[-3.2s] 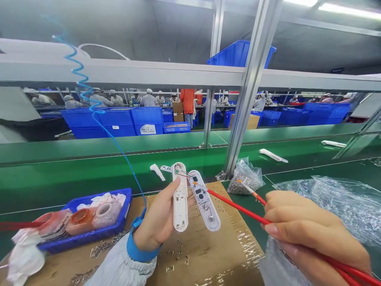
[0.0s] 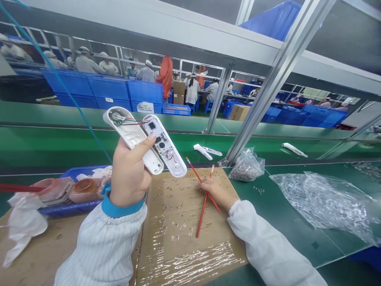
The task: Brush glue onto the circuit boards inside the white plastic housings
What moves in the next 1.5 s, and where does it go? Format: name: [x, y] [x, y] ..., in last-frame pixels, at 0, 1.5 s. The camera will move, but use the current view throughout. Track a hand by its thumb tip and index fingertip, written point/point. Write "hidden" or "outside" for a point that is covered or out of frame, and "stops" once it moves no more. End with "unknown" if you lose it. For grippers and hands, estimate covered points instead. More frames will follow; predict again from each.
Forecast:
white plastic housing with wired circuit board: [148, 143] [169, 163]
left hand: [157, 134]/[148, 124] [180, 160]/[163, 150]
right hand: [202, 188]/[199, 192] [199, 177]/[202, 181]

